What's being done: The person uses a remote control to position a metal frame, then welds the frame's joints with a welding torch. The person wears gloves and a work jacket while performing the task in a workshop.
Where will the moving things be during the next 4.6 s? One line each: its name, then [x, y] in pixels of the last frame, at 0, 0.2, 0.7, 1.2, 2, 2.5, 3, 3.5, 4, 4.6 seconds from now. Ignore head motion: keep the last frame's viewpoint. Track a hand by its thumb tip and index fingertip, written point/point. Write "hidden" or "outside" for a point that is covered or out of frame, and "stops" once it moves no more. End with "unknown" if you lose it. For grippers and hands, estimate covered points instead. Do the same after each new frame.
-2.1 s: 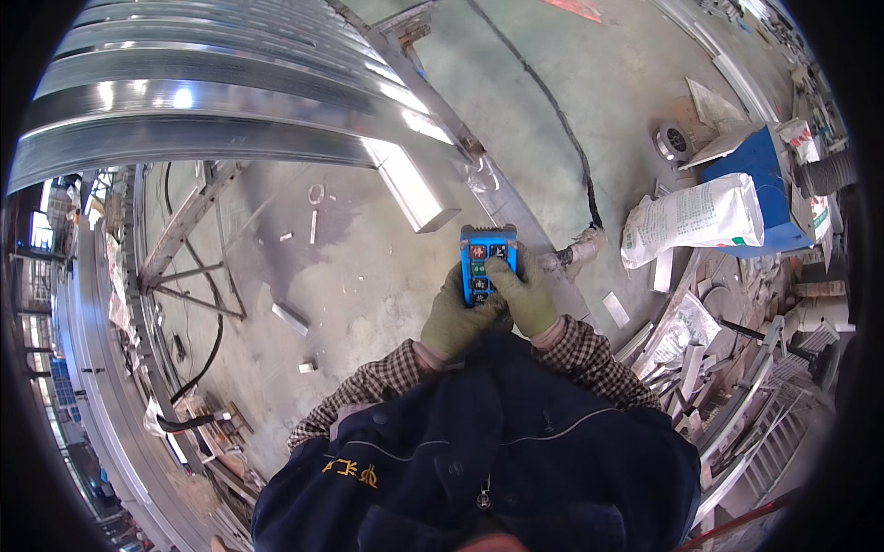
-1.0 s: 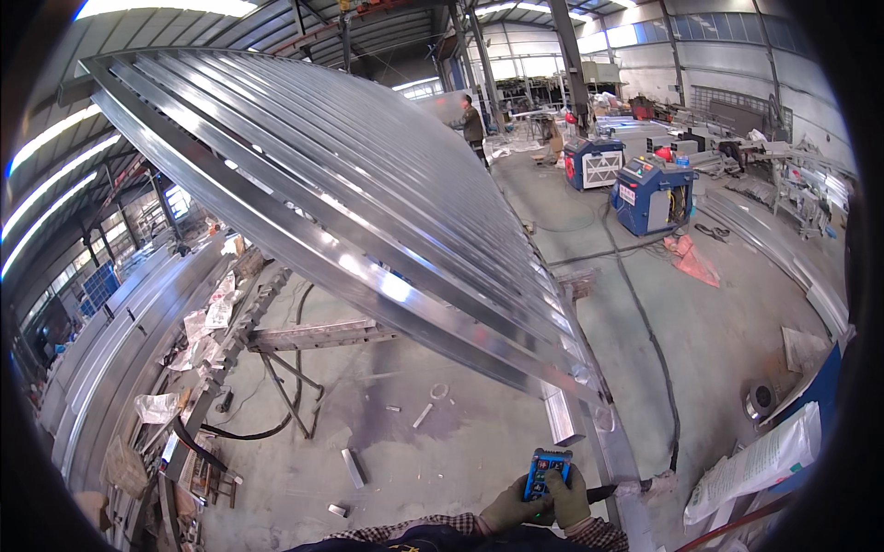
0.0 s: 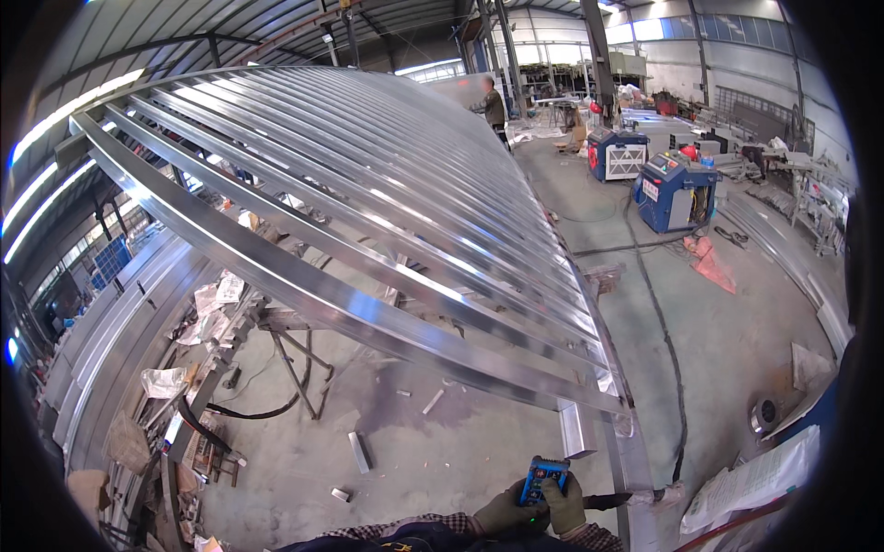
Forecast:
blue remote control: [544, 482] [525, 481] [480, 472] [456, 459] [401, 458] [407, 403] [420, 411] [434, 412] [434, 416] [435, 423]
large slatted metal frame: [373, 193] [373, 193] [373, 193] [421, 258] [396, 262] [348, 234] [343, 239] [355, 236] [357, 235] [371, 231]
left hand: [544, 506]/[535, 483] [525, 506]/[521, 485] [481, 495]/[484, 479] [351, 385]/[365, 371] [343, 389]/[368, 383] [352, 407]/[379, 394] [352, 411]/[379, 393] [352, 408]/[374, 392] [353, 413]/[371, 393] [359, 418]/[372, 399]
right hand: [546, 480]/[545, 475] [525, 481]/[524, 474] [477, 469]/[482, 466] [457, 441]/[462, 427] [416, 415]/[415, 412] [405, 404]/[403, 407] [417, 404]/[415, 405] [430, 401]/[429, 401] [431, 405]/[429, 405] [432, 408]/[430, 409]

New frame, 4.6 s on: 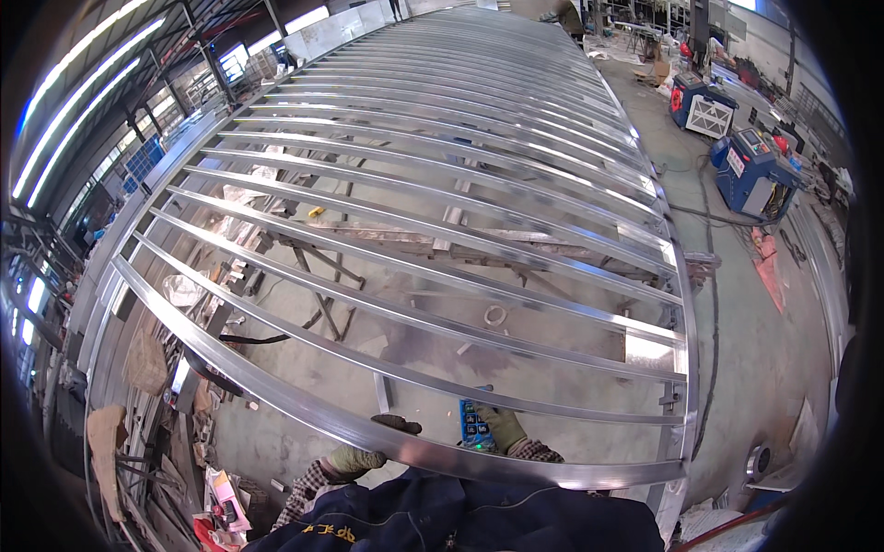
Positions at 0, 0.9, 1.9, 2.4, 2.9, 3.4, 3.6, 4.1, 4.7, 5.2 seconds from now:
blue remote control: [477, 424] [492, 426] [393, 455] [277, 458] [185, 434] [145, 407] [142, 390] [150, 361] [149, 353] [152, 322]
large slatted metal frame: [435, 179] [451, 182] [420, 199] stops
left hand: [394, 464]/[411, 420] [405, 444]/[426, 410] [352, 472]/[361, 456] [271, 484]/[280, 478] [203, 476]/[211, 475] [170, 442]/[177, 441] [161, 418]/[167, 417] [170, 384]/[179, 386] [172, 362]/[180, 365] [175, 337]/[182, 339]
right hand: [477, 408]/[474, 403] [494, 419]/[489, 416] [385, 439]/[387, 443] [265, 448]/[273, 450] [178, 430]/[186, 432] [140, 401]/[145, 404] [138, 381]/[144, 383] [148, 351]/[154, 353] [150, 344]/[156, 345] [151, 313]/[159, 314]

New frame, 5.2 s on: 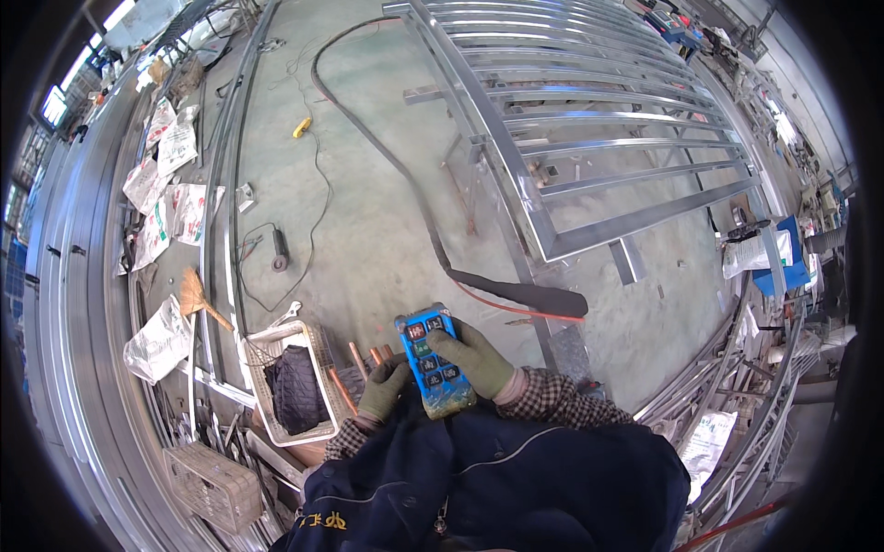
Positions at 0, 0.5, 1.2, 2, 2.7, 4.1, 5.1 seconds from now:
blue remote control: [435, 360] [344, 171] [298, 63] outside outside outside outside
left hand: [405, 366]/[410, 358] [335, 252]/[341, 253] [286, 118]/[292, 124] [296, 40]/[299, 45] outside outside outside
right hand: [433, 338]/[419, 330] [350, 167]/[343, 183] [306, 63]/[304, 77] [311, 1]/[309, 11] outside outside outside

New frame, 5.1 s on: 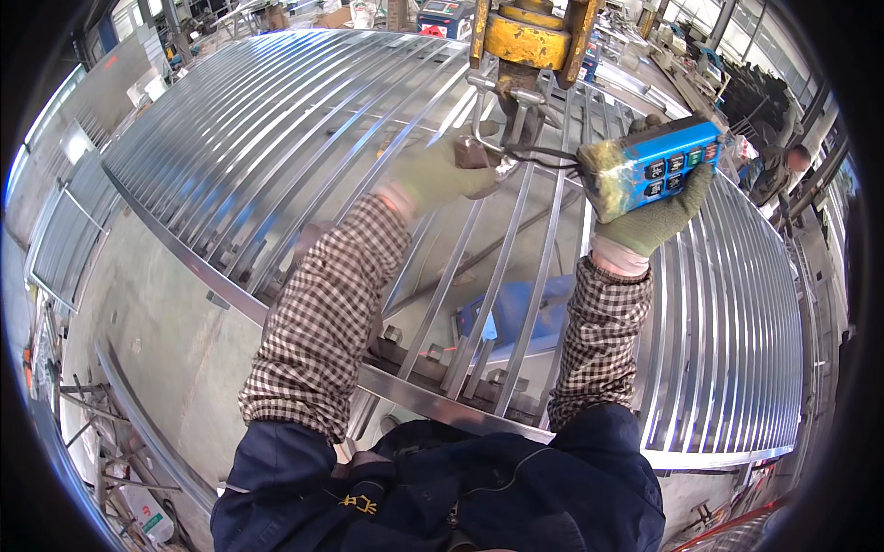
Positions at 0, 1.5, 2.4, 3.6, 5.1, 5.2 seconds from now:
blue remote control: [655, 166] [523, 286] [465, 176] stops
gray-brown lifting strap: [312, 244] [298, 306] [284, 341] [358, 291] [436, 318] [436, 318]
crane hook with yellow block: [519, 97] [472, 131] stops
left hand: [493, 176]/[488, 148] [367, 338]/[350, 303] [290, 418]/[287, 409] [322, 428]/[322, 420] [462, 328]/[456, 308] [498, 356]/[494, 337]
right hand: [706, 173]/[685, 132] [553, 303]/[513, 279] [322, 339]/[328, 310] [381, 233]/[382, 233] [594, 532]/[596, 521] [600, 536]/[600, 525]

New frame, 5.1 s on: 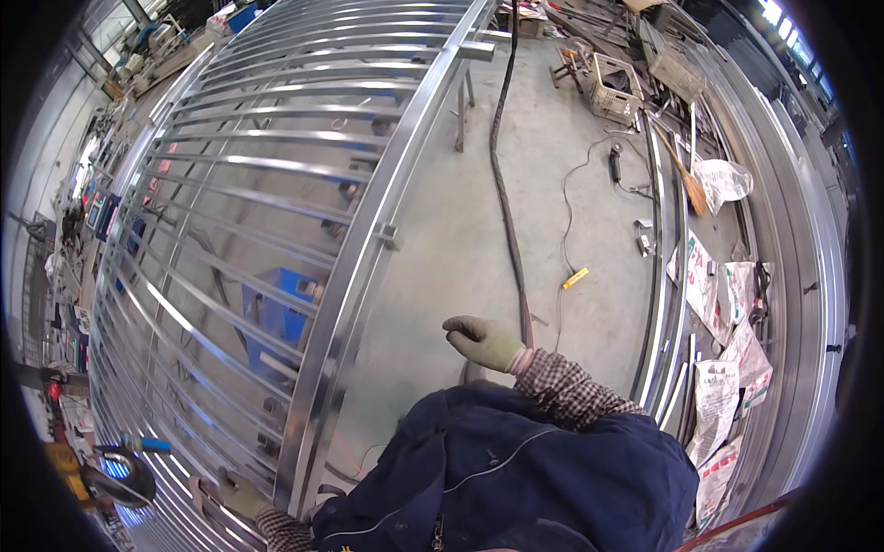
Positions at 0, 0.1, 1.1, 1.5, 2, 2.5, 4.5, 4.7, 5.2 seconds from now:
left hand: [220, 475]/[214, 471] [229, 458]/[222, 454] [453, 49]/[448, 48] [450, 36]/[444, 38] [476, 0]/[472, 2] outside outside outside outside
right hand: [446, 344]/[439, 332] [459, 329]/[453, 318] [599, 337]/[601, 342] [641, 153]/[638, 160] [601, 111]/[600, 118] [597, 79]/[599, 85] outside outside outside

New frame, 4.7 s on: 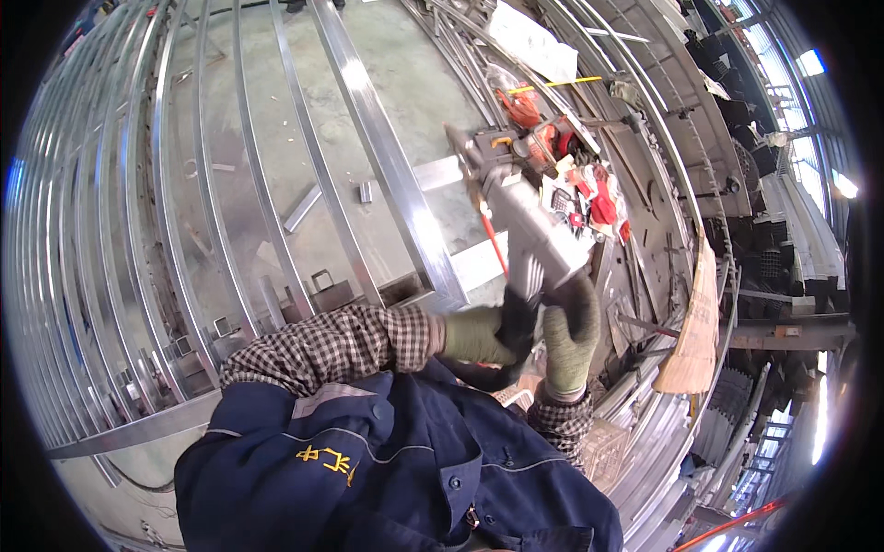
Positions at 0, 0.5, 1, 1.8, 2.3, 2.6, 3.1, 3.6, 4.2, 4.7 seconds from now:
welding torch with black hose: [532, 228] [528, 286] [540, 270] [542, 270] [540, 271] [541, 273] [540, 277] [540, 280] [539, 286] [540, 291]
left hand: [514, 363]/[529, 344] [514, 389]/[519, 382] [522, 383]/[532, 361] [524, 378]/[529, 361] [521, 368]/[527, 363] [521, 370]/[526, 365] [520, 371]/[525, 370] [519, 373]/[526, 372] [516, 378]/[519, 381] [515, 385]/[518, 389]
right hand: [543, 309]/[570, 267] [476, 295]/[480, 273] [476, 264]/[479, 259] [473, 261]/[479, 256] [473, 266]/[479, 256] [474, 264]/[479, 258] [475, 268]/[480, 262] [477, 274]/[480, 269] [476, 279]/[481, 273] [480, 283]/[485, 279]

